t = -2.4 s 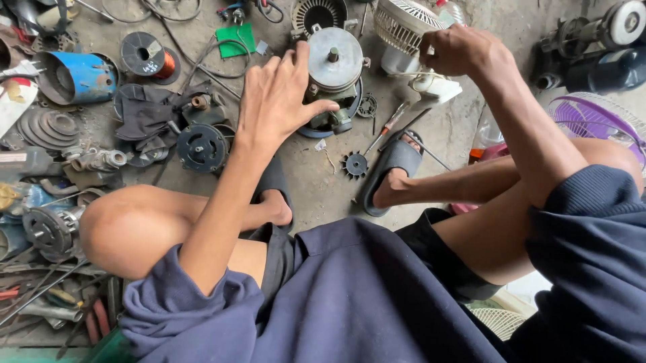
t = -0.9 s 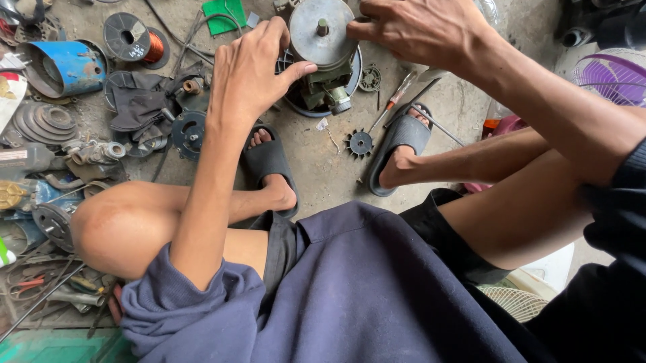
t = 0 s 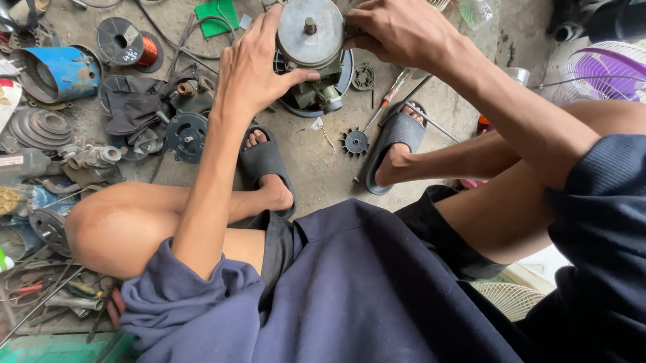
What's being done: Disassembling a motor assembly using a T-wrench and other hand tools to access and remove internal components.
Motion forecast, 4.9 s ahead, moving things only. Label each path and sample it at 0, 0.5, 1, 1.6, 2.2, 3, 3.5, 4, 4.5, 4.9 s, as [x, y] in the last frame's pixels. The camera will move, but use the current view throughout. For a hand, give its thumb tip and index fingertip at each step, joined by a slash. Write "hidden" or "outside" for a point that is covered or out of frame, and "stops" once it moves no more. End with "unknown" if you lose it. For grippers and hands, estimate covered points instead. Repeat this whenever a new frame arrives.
metal motor assembly with pulley: [312, 48] [308, 51] [300, 39] [302, 45] [304, 40] [305, 30] [301, 37] [295, 45] stops
steel T-wrench: [436, 125] [436, 125] [427, 123] [421, 122] [432, 117] [492, 44] [467, 122] [447, 118] [400, 135] [392, 154]
red patterned cloth: [472, 183] [472, 183] [472, 183] [472, 183] [489, 112] [434, 106] [447, 110] stops
left hand: [317, 79]/[278, 2] [314, 85]/[279, 12] [317, 73]/[264, 0] [318, 75]/outside [328, 82]/[266, 1] [327, 74]/outside [322, 80]/outside [317, 79]/[267, 4] [307, 70]/[273, 11] [306, 67]/[272, 7]
right hand: [350, 44]/[360, 34] [387, 68]/[396, 62] [400, 97]/[420, 89] [426, 131]/[432, 127] [432, 119]/[431, 117] [449, 103]/[484, 71] [479, 131]/[479, 123] [452, 124]/[459, 122] [400, 140]/[406, 128] [393, 161]/[392, 145]

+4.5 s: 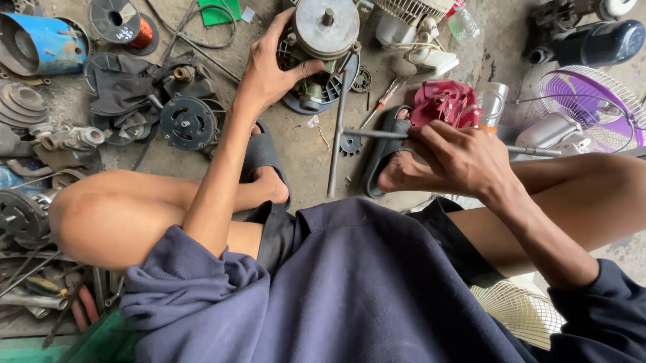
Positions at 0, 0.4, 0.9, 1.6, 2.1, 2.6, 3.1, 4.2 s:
steel T-wrench: [414, 138] [406, 157] [464, 74] [449, 72] [436, 91] [430, 105] [442, 100] [420, 106]
left hand: [325, 70]/[297, 10] [325, 68]/[298, 6] [319, 66]/[297, 6] [285, 61]/[294, 7] [282, 56]/[296, 11] [274, 48]/[290, 17] [287, 48]/[292, 22] [282, 53]/[287, 34]
right hand: [415, 144]/[421, 132] [408, 163]/[408, 148] [475, 77]/[478, 94] [448, 84]/[444, 97] [438, 93]/[430, 104] [436, 113]/[421, 121] [442, 103]/[430, 110] [416, 117]/[406, 125]

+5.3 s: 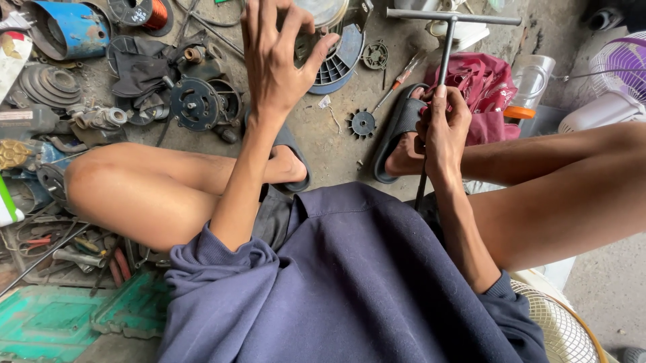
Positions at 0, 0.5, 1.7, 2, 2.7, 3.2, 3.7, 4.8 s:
metal motor assembly with pulley: [321, 24] [326, 24] [324, 18] [325, 18] [317, 15] [323, 10] [317, 16] [323, 63]
steel T-wrench: [442, 81] [439, 80] [438, 78] [438, 78] [437, 79] [442, 79] [444, 80] [462, 77]
left hand: [337, 31]/[309, 31] [323, 29]/[328, 26] [327, 24]/outside [326, 28]/outside [317, 22]/outside [356, 19]/outside [324, 44]/outside [289, 64]/[340, 23]
right hand: [442, 88]/[431, 101] [439, 88]/[425, 99] [438, 85]/[424, 97] [438, 85]/[426, 97] [438, 88]/[427, 99] [441, 88]/[430, 97] [446, 87]/[433, 98] [459, 87]/[444, 96]

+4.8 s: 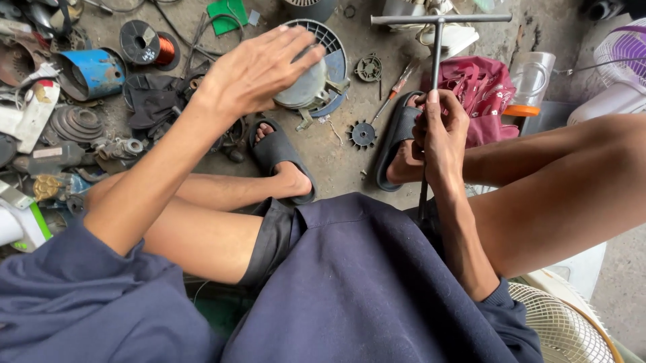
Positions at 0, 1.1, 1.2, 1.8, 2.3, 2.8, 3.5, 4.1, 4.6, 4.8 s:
metal motor assembly with pulley: [305, 83] [296, 62] stops
steel T-wrench: [434, 86] [436, 82] [439, 79] [164, 121] [178, 120] [188, 130] [192, 142] stops
slim flat metal tool: hidden hidden hidden hidden hidden outside [327, 82] stops
left hand: [273, 85]/[314, 46] [258, 81]/[286, 26] [267, 97]/[247, 32] [142, 107]/[174, 131] [154, 98]/[186, 130] [173, 107]/[192, 138] [178, 116]/[202, 149] stops
right hand: [432, 95]/[420, 105] [438, 90]/[430, 106] [439, 89]/[430, 106] [402, 37]/[411, 41] [399, 96]/[405, 93] [365, 11]/[373, 2] [320, 91]/[320, 83] [314, 99]/[311, 88] stops

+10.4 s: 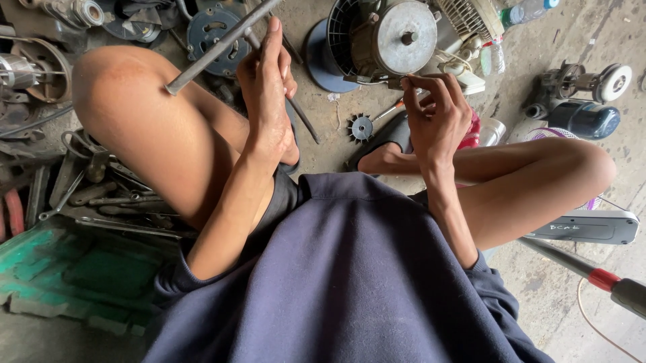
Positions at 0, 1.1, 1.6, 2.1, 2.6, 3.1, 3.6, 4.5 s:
steel T-wrench: [268, 64] [284, 52] [336, 105] [347, 101] [342, 102] [343, 100] [320, 93] [347, 99]
slim flat metal tool: [426, 79] [423, 77] [410, 76] hidden hidden hidden hidden hidden
left hand: [273, 27]/[273, 77] [303, 42]/[312, 78] [342, 78]/[365, 99] [365, 76]/[366, 118] [355, 92]/[356, 110] [358, 89]/[359, 112] [286, 139]/[279, 139] [362, 102]/[362, 119]
right hand: [405, 82]/[411, 81] [405, 79]/[412, 79] [399, 73]/[403, 75] [389, 72]/[398, 75] [404, 74]/[412, 66] [407, 79]/[416, 71] [411, 77]/[420, 72] [384, 80]/[400, 49]

